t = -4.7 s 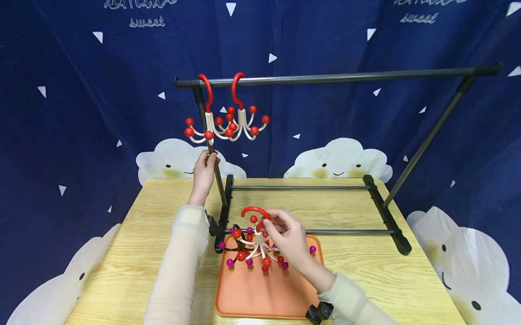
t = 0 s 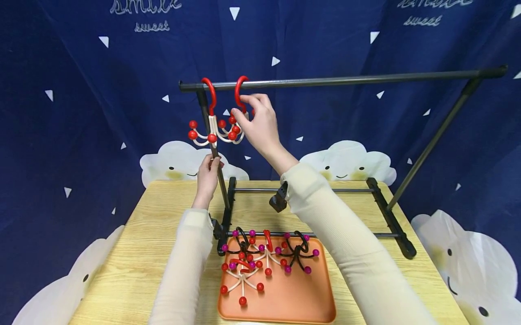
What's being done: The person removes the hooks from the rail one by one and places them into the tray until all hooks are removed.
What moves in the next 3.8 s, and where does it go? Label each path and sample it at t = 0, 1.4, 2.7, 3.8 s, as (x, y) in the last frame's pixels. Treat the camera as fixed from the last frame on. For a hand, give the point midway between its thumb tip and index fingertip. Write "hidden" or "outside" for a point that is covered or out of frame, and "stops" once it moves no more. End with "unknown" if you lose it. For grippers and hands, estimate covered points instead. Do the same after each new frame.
red and cream multi-prong hook: (243, 117) (262, 111) (272, 162) (273, 220)
right hand: (238, 104) (263, 91) (277, 145) (278, 206)

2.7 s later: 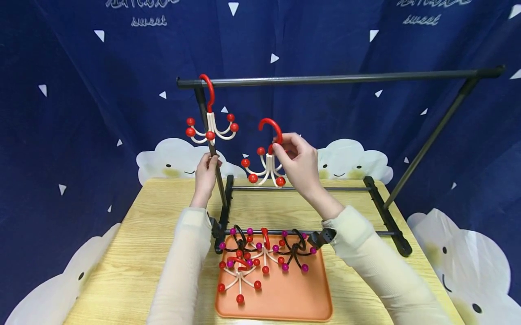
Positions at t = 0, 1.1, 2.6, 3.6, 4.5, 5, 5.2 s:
red and cream multi-prong hook: (270, 160) (271, 218) (267, 269) (265, 282) stops
right hand: (276, 144) (277, 204) (272, 258) (272, 276) (272, 231) (258, 191) (250, 172)

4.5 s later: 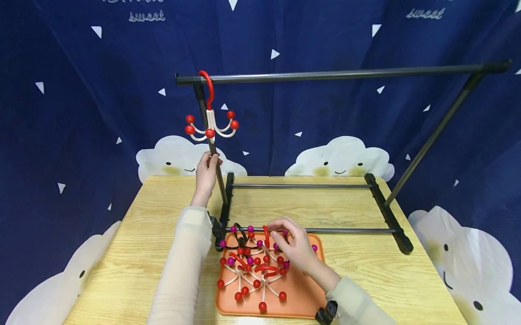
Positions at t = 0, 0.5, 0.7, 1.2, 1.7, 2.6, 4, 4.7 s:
red and cream multi-prong hook: (210, 115) (210, 115) (210, 115) (210, 115) (210, 116) (219, 108) (261, 167) (284, 202)
right hand: (272, 230) (259, 189) (250, 170) (236, 130) (216, 99) (220, 86) (267, 149) (291, 187)

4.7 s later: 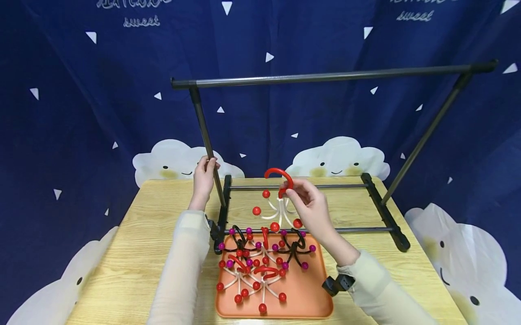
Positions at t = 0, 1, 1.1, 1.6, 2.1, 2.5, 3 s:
red and cream multi-prong hook: (282, 203) (298, 245) (298, 249) (302, 266) (303, 275) (305, 279) (304, 282)
right hand: (288, 187) (307, 231) (308, 234) (311, 252) (310, 260) (314, 266) (318, 264)

